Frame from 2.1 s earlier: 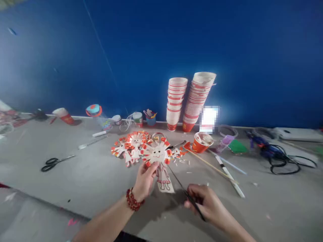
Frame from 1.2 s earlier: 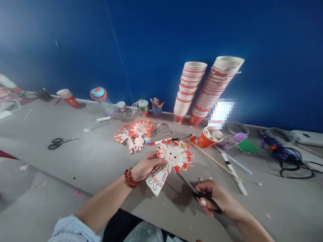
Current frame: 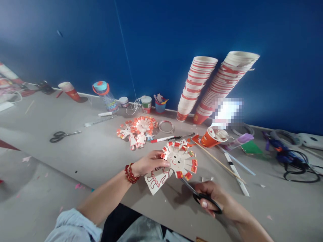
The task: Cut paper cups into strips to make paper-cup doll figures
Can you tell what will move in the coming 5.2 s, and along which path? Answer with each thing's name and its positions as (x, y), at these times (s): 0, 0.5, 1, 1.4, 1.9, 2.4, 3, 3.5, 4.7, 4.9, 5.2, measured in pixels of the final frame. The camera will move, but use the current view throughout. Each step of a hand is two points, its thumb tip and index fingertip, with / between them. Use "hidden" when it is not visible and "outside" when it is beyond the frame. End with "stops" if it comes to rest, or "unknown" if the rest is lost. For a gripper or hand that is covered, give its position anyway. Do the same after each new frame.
paper-cup doll with smiling face: (171, 166) (170, 162) (172, 160) (170, 157) (171, 158) (172, 161) (173, 164) stops
large black-handled scissors: (196, 193) (194, 192) (198, 189) (198, 186) (197, 188) (198, 189) (199, 192) stops
left hand: (170, 163)/(164, 167) (169, 159)/(164, 161) (171, 156)/(169, 156) (171, 155)/(169, 158) (169, 156)/(167, 157) (171, 159)/(170, 159) (172, 163)/(168, 166) (172, 163)/(173, 165) (171, 162)/(171, 162) stops
right hand: (199, 203)/(205, 204) (192, 208)/(206, 203) (199, 201)/(207, 200) (193, 199)/(208, 197) (193, 198)/(208, 200) (203, 200)/(207, 203) (206, 201)/(205, 206) (204, 200)/(208, 206) (198, 202)/(208, 204) stops

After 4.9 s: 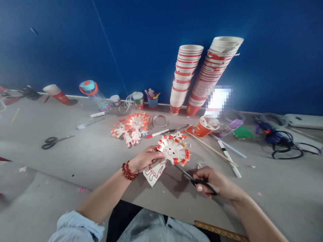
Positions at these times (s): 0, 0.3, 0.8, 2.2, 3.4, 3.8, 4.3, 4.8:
paper-cup doll with smiling face: (167, 157) (167, 157) (167, 158) (162, 146) (177, 150) (173, 147) (176, 152) (181, 169)
large black-handled scissors: (193, 180) (194, 180) (193, 180) (216, 164) (204, 150) (196, 153) (204, 151) (204, 153)
left hand: (166, 155)/(166, 155) (167, 155)/(166, 155) (166, 155)/(166, 155) (161, 146)/(160, 145) (175, 151)/(176, 149) (172, 148)/(173, 146) (152, 135)/(162, 134) (172, 164)/(180, 155)
right hand: (194, 188)/(204, 189) (196, 187)/(203, 190) (193, 188)/(204, 189) (203, 174)/(197, 162) (190, 153)/(193, 150) (181, 159)/(185, 155) (193, 157)/(195, 152) (199, 161)/(198, 154)

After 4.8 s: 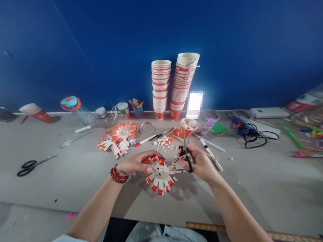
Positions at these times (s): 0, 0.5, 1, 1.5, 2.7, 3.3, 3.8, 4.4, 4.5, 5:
paper-cup doll with smiling face: (166, 172) (166, 168) (159, 149) (162, 153) (163, 157) (163, 160) (161, 160) (169, 156) (170, 148) (160, 150)
large black-handled scissors: (185, 153) (194, 144) (192, 167) (186, 171) (184, 173) (184, 173) (191, 163) (201, 150) (204, 149) (196, 155)
left hand: (155, 169)/(164, 159) (164, 167)/(164, 162) (157, 153)/(156, 146) (159, 155)/(159, 151) (159, 156)/(159, 155) (160, 157)/(159, 157) (161, 157)/(161, 157) (143, 143)/(156, 142) (137, 142)/(153, 141) (155, 149)/(153, 149)
right hand: (182, 162)/(180, 155) (183, 153)/(183, 146) (188, 173)/(198, 174) (181, 178)/(195, 180) (182, 176)/(191, 181) (183, 175)/(191, 180) unknown

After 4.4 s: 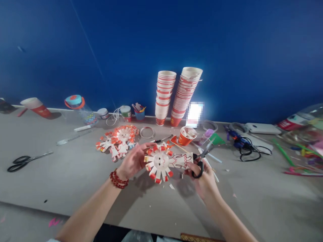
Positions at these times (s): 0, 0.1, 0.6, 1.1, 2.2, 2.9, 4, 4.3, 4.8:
paper-cup doll with smiling face: (168, 162) (169, 154) (160, 155) (154, 149) (155, 150) stops
large black-handled scissors: (199, 159) (202, 158) (194, 163) (170, 181) (169, 178) (170, 179) (168, 182) stops
left hand: (144, 148)/(156, 147) (138, 146)/(153, 146) (155, 155)/(153, 154) (149, 150)/(146, 150) (151, 151)/(147, 158) (151, 152)/(148, 156) (156, 158)/(157, 159) (155, 158)/(155, 156) (155, 158)/(155, 160)
right hand: (187, 162)/(191, 161) (189, 160)/(195, 161) (184, 166)/(189, 163) (163, 188)/(174, 191) (163, 182)/(174, 188) (164, 182)/(177, 189) (160, 187)/(174, 190) (162, 187)/(172, 192) (163, 187)/(170, 194)

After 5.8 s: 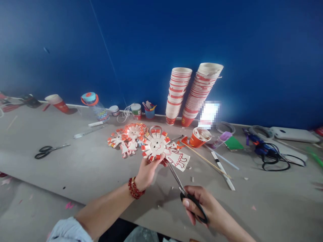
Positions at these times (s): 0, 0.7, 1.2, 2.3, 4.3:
paper-cup doll with smiling face: (164, 149) (166, 153) (169, 155) (169, 155) (168, 181)
large black-handled scissors: (184, 192) (185, 187) (185, 185) (183, 186) (212, 163)
left hand: (164, 156)/(165, 158) (164, 158)/(166, 161) (168, 160)/(167, 164) (167, 163)/(169, 163) (161, 159)/(173, 156)
right hand: (180, 199)/(188, 207) (183, 193)/(190, 201) (183, 192)/(189, 200) (179, 194)/(190, 199) (200, 173)/(199, 165)

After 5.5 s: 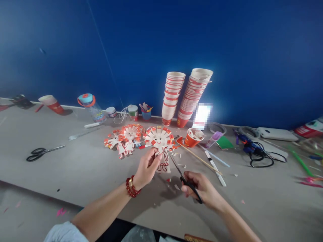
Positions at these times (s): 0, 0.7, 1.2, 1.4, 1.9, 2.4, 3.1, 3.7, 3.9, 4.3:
large black-handled scissors: (184, 179) (184, 185) (184, 184) (185, 185) stops
right hand: (179, 186)/(188, 187) (183, 193)/(190, 196) (183, 193)/(191, 196) (184, 194)/(192, 197) (184, 195)/(194, 195) (184, 196)/(197, 192) (182, 194)/(197, 191) (185, 195)/(197, 192) (184, 195)/(197, 192) (183, 195)/(198, 190)

